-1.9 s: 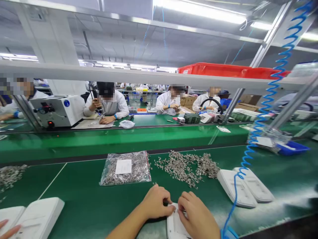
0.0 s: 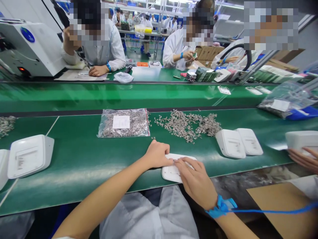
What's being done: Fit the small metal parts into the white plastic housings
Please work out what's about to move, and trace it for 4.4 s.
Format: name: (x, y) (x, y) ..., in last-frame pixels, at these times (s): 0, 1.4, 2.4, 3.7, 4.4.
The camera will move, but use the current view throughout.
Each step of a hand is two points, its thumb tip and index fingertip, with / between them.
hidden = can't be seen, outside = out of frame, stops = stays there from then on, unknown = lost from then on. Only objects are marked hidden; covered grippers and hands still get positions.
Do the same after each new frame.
white plastic housing: (178, 168) (83, 155) stops
white plastic housing: (231, 143) hidden (162, 155) (170, 159) (172, 159)
left hand: (172, 161)/(166, 157) (140, 135)/(147, 135) (162, 158)/(160, 148) (164, 151)/(160, 151) (162, 150)/(160, 149)

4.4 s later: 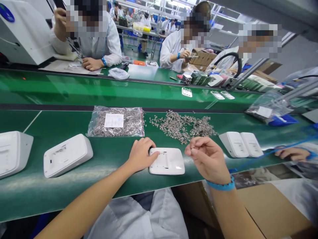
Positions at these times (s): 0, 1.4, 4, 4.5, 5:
white plastic housing: (166, 161) (164, 163) (56, 159) stops
white plastic housing: (235, 144) (235, 144) (179, 163) (148, 155) hidden
left hand: (156, 151)/(154, 150) (156, 153)/(153, 152) (73, 159)/(68, 150) (151, 175)/(145, 160) unknown
right hand: (190, 149)/(194, 148) (162, 153)/(159, 151) (168, 175)/(166, 170) unknown

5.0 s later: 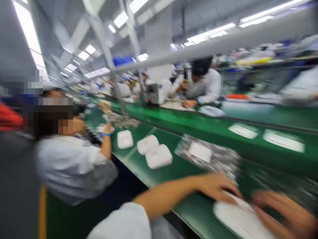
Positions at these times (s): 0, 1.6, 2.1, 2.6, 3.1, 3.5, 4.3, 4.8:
white plastic housing: hidden (243, 217) (248, 220) (176, 172) stops

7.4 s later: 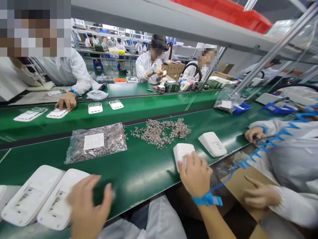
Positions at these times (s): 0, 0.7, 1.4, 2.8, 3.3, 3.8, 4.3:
white plastic housing: (185, 157) (146, 172) (147, 175) (144, 182) (143, 182) (148, 178) (112, 192)
right hand: (179, 161)/(185, 157) (168, 145)/(164, 142) (155, 165)/(149, 165) (142, 172)/(142, 174) (142, 175)/(142, 180) (162, 157)/(165, 158) (205, 148)/(213, 146)

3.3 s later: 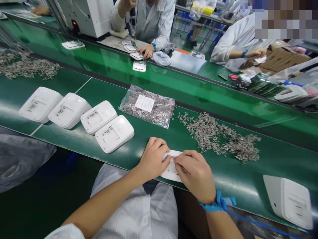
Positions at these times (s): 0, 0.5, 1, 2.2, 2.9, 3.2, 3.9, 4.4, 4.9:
white plastic housing: (174, 166) (181, 167) (146, 153) stops
white plastic housing: (289, 201) (289, 201) (282, 194) (196, 177) stops
left hand: (169, 155)/(170, 154) (168, 156)/(167, 157) (141, 152)/(140, 147) (187, 165)/(192, 162) (186, 163)/(188, 162) (186, 163)/(188, 162) (186, 164)/(188, 163) (190, 165)/(192, 163) (191, 168)/(191, 175)
right hand: (178, 160)/(175, 164) (215, 162)/(219, 166) (273, 190)/(288, 198) (243, 161)/(244, 155) (221, 154)/(219, 154) (221, 162)/(217, 156) (206, 148)/(205, 150) (216, 163)/(215, 164) (196, 171)/(195, 170)

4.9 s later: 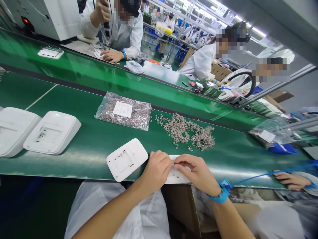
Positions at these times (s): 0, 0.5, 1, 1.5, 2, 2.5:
left hand: (171, 163)/(172, 169) (162, 161)/(170, 159) (166, 161)/(170, 160) (166, 160)/(171, 156) (167, 160)/(171, 158) (167, 161)/(171, 160)
right hand: (175, 164)/(175, 164) (173, 161)/(172, 163) (170, 160)/(173, 161) (178, 170)/(174, 170) stops

